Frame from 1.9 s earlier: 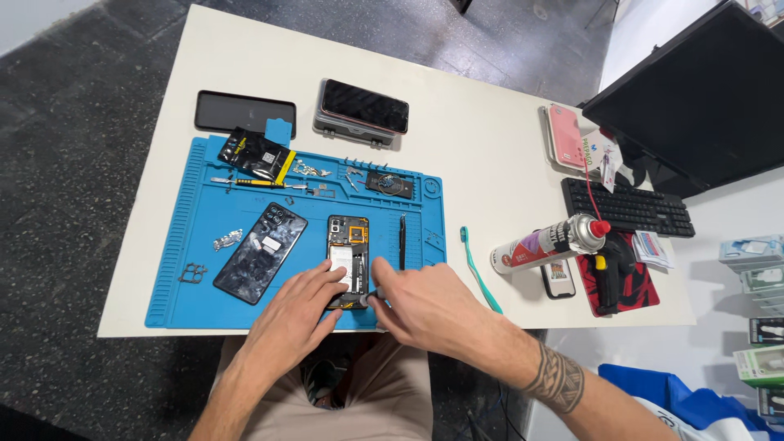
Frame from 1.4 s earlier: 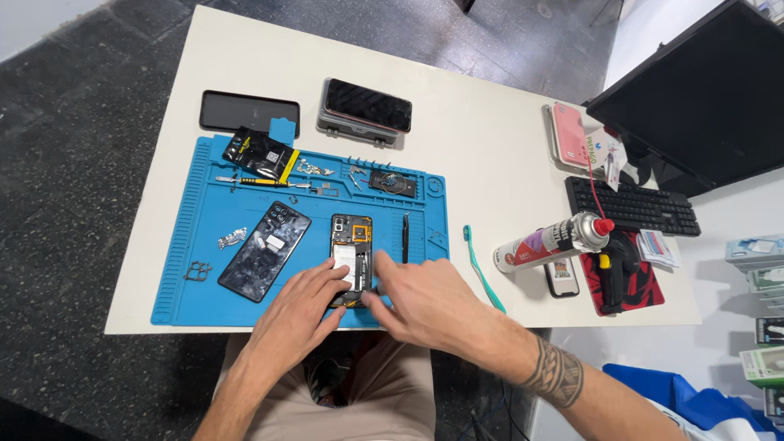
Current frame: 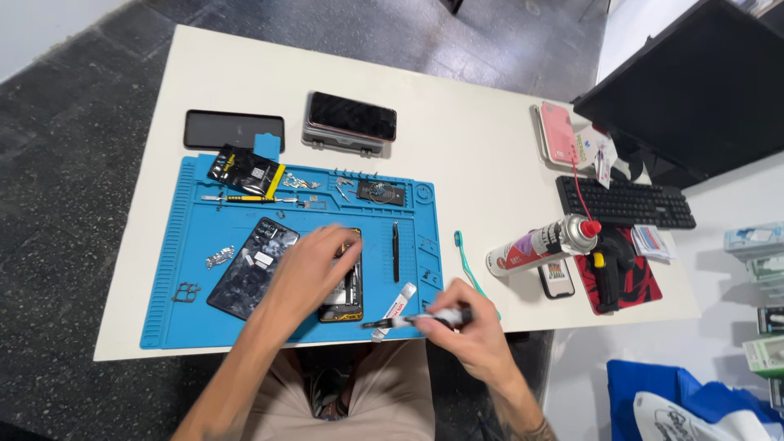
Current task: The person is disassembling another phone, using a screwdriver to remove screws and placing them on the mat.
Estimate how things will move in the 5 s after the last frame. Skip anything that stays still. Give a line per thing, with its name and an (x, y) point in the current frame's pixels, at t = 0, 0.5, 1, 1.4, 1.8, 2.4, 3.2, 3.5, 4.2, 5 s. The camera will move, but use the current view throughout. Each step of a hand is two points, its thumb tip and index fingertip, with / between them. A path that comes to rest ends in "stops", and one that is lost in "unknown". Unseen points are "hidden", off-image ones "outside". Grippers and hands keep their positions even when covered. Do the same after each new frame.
black and white precision screwdriver: (423, 320) (453, 355) (474, 353) (469, 355) (430, 359) (436, 358) (393, 300) (393, 298) (382, 305) hidden
left hand: (360, 246)/(360, 249) (422, 192)/(423, 198) (420, 190)/(417, 194) (390, 261)/(396, 258) (362, 303)/(372, 299) (370, 322)/(377, 328) (334, 314)/(342, 300) (335, 314)/(342, 299) (378, 313)/(373, 307) (350, 319)/(357, 293)
right hand: (418, 320)/(435, 316) (465, 345)/(470, 354) (465, 339)/(458, 347) (427, 317)/(429, 305) (377, 323)/(390, 323) (383, 328)/(390, 332) (360, 304)/(375, 316) (360, 304)/(374, 314) (376, 316)/(378, 308) (362, 301)/(392, 300)

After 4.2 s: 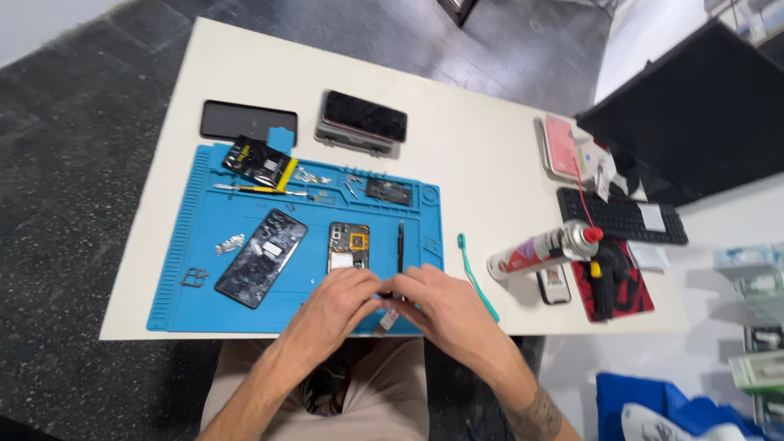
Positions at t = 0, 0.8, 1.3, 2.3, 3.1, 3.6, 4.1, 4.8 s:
black and white precision screwdriver: (392, 295) hidden hidden hidden hidden (386, 305) (453, 333) (484, 350)
left hand: (387, 304)/(382, 298) (358, 310)/(365, 285) (360, 322)/(363, 284) (362, 320)/(363, 286) (361, 319)/(363, 286) (348, 297)/(363, 280) (424, 192)/(421, 200) (439, 202)/(436, 209)
right hand: (386, 305)/(388, 298) (372, 291)/(401, 291) (377, 311)/(393, 298) (371, 302)/(401, 297) (372, 298)/(403, 298) (381, 299)/(407, 296) (447, 325)/(459, 331) (458, 331)/(451, 328)

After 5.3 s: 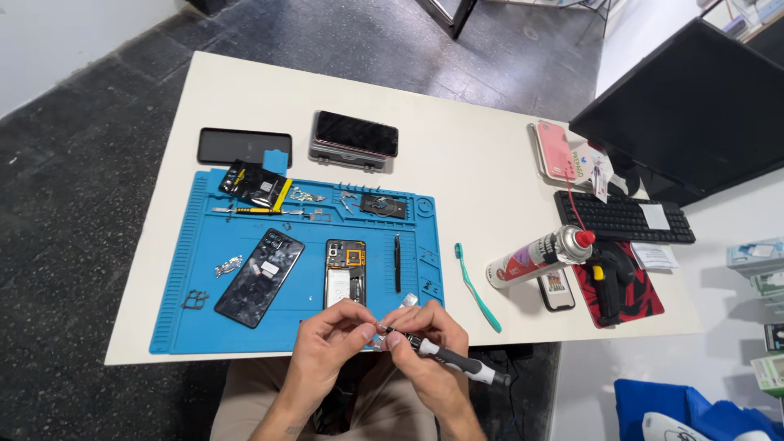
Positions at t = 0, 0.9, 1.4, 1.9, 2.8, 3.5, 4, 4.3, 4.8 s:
black and white precision screwdriver: (446, 355) (418, 335) (371, 315) (364, 318) hidden hidden hidden hidden hidden
left hand: (372, 327)/(374, 326) (333, 329)/(333, 319) (286, 320)/(296, 310) (290, 319)/(300, 313) (319, 321)/(333, 304) (314, 327)/(328, 306) (311, 329)/(322, 313) (305, 327)/(330, 297) (308, 326)/(329, 309)
right hand: (391, 331)/(406, 337) (365, 328)/(380, 331) (331, 330)/(338, 329) (332, 330)/(337, 331) (331, 315)/(349, 316) (332, 324)/(344, 309) (318, 323)/(333, 307) (320, 333)/(323, 299) (332, 324)/(342, 311)

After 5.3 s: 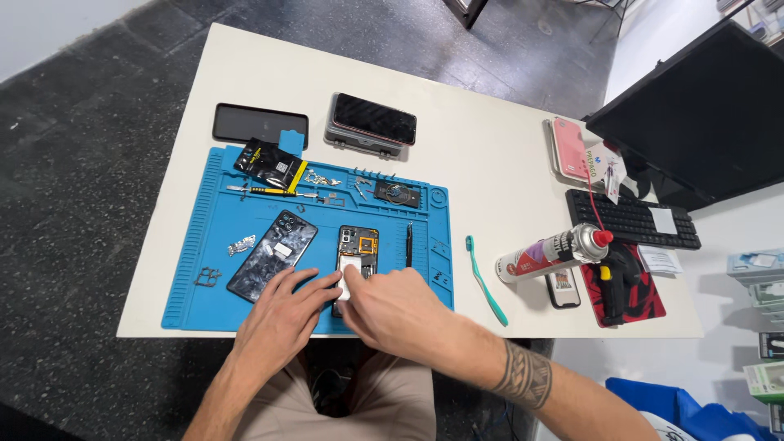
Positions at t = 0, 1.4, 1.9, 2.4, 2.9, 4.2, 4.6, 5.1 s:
black and white precision screwdriver: hidden (462, 358) (480, 349) (421, 327) (421, 330) (413, 328) (416, 325) (401, 240)
left hand: (315, 310)/(338, 294) (439, 198)/(438, 203) (421, 233)/(416, 239) (359, 298)/(354, 298) (355, 305)/(347, 306) (354, 306)/(348, 305) (358, 308)/(354, 304) (346, 298)/(345, 289)
right hand: (343, 302)/(360, 287) (468, 345)/(460, 354) (473, 333)/(449, 324) (375, 302)/(381, 304) (375, 303)/(382, 307) (367, 305)/(374, 312) (369, 304)/(377, 312) (364, 246)/(371, 255)

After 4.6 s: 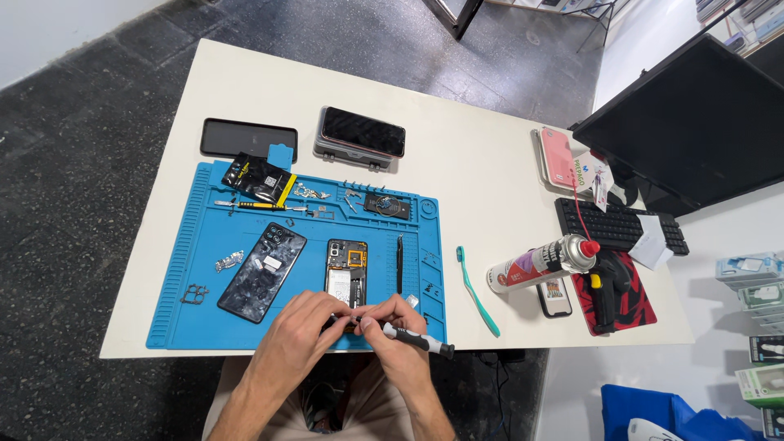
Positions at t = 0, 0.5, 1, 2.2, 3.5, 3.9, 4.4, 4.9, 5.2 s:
black and white precision screwdriver: (409, 337) (394, 252) (379, 246) (359, 247) hidden hidden hidden (404, 269) (430, 358)
left hand: (351, 322)/(346, 317) (338, 311)/(338, 302) (336, 309)/(332, 307) (327, 260)/(336, 254) (304, 284)/(327, 268) (301, 284)/(324, 261) (301, 284)/(324, 262) (330, 253)/(341, 250) (412, 206)/(421, 208)
right hand: (362, 317)/(370, 325) (356, 259)/(364, 267) (348, 255)/(367, 261) (357, 249)/(368, 249) (359, 234)/(378, 248) (361, 241)/(377, 246) (357, 238)/(376, 249) (394, 277)/(399, 264) (440, 342)/(445, 352)

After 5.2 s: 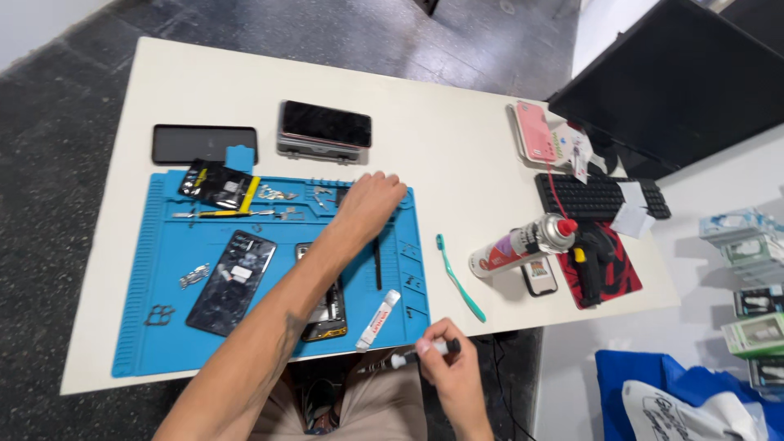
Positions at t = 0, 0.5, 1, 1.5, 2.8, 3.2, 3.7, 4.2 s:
black and white precision screwdriver: (410, 356) (429, 360) (432, 356) (452, 352) (372, 348) (379, 339) (333, 239) (318, 237)
left hand: (385, 198)/(394, 200) (393, 186)/(391, 189) (401, 191)/(393, 189) (398, 188)/(400, 198) (305, 315)/(289, 306) (313, 320)/(296, 311) (293, 314)/(295, 309) (306, 316)/(305, 311)
right hand: (419, 340)/(425, 349) (440, 346)/(436, 350) (446, 344)/(428, 336) (451, 335)/(428, 325) (318, 326)/(328, 327) (326, 322)/(335, 325) (298, 254)/(315, 266) (294, 255)/(317, 260)

